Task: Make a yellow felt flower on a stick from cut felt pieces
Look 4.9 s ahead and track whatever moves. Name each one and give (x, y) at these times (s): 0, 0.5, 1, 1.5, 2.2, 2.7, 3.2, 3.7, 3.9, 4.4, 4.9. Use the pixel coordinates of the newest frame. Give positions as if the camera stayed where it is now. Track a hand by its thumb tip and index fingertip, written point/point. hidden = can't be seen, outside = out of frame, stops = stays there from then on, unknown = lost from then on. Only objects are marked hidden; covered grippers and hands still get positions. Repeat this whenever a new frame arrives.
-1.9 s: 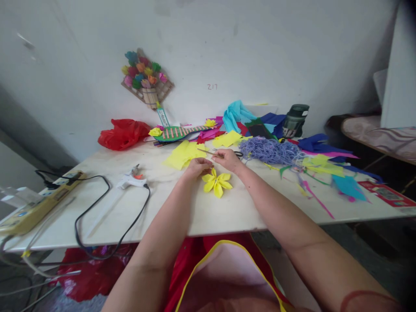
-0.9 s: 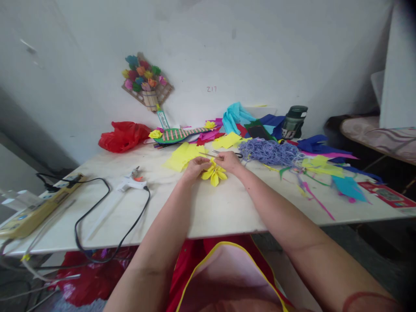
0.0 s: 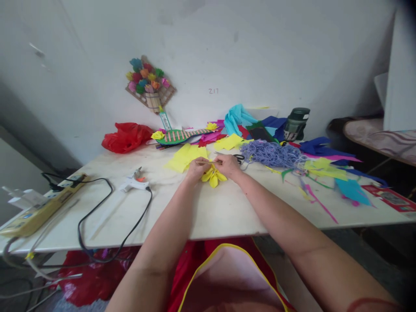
thin wooden stick: (213, 162) (216, 152) (215, 154) (214, 156) (217, 156) (216, 156) (217, 156) (218, 156) (215, 153) (212, 156) (209, 162)

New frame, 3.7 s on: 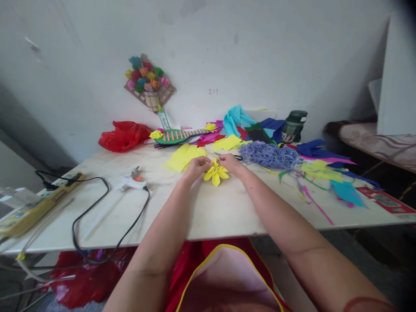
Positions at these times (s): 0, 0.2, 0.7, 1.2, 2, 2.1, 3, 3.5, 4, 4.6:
thin wooden stick: (216, 157) (213, 153) (211, 157) (207, 162) stops
left hand: (217, 165)/(211, 164) (216, 163)/(208, 163) (211, 164)/(207, 164) (209, 165)/(206, 165) (211, 165)/(207, 165) (211, 166)/(207, 166) (210, 166)/(208, 166) (211, 166)/(209, 166) (209, 166)/(208, 166) (207, 162)/(207, 165)
right hand: (212, 164)/(218, 165) (212, 157)/(214, 159) (214, 157)/(217, 162) (210, 163)/(210, 165) (212, 162)/(209, 161) (213, 162)/(209, 161) (214, 163)/(209, 162) (213, 162)/(208, 162) stops

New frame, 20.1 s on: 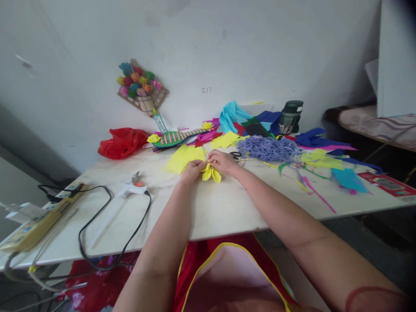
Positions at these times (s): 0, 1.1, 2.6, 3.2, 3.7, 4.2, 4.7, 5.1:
yellow felt flower: (211, 172) (210, 172) (208, 169) (209, 168) (208, 165) (205, 163) (199, 159) (202, 159)
thin wooden stick: hidden (210, 162) (210, 160) (228, 157) (228, 157) (228, 156) (232, 155) (221, 153)
left hand: (212, 162)/(204, 168) (211, 162)/(206, 167) (204, 165)/(206, 160) (206, 161)/(205, 160) (203, 166)/(203, 156) (202, 163)/(200, 154) (195, 160)/(191, 153) (197, 160)/(193, 152)
right hand: (211, 163)/(208, 165) (210, 163)/(208, 166) (211, 160)/(207, 162) (211, 161)/(208, 164) (212, 159)/(208, 159) (211, 158)/(209, 160) (215, 156)/(215, 158) (214, 155)/(220, 160)

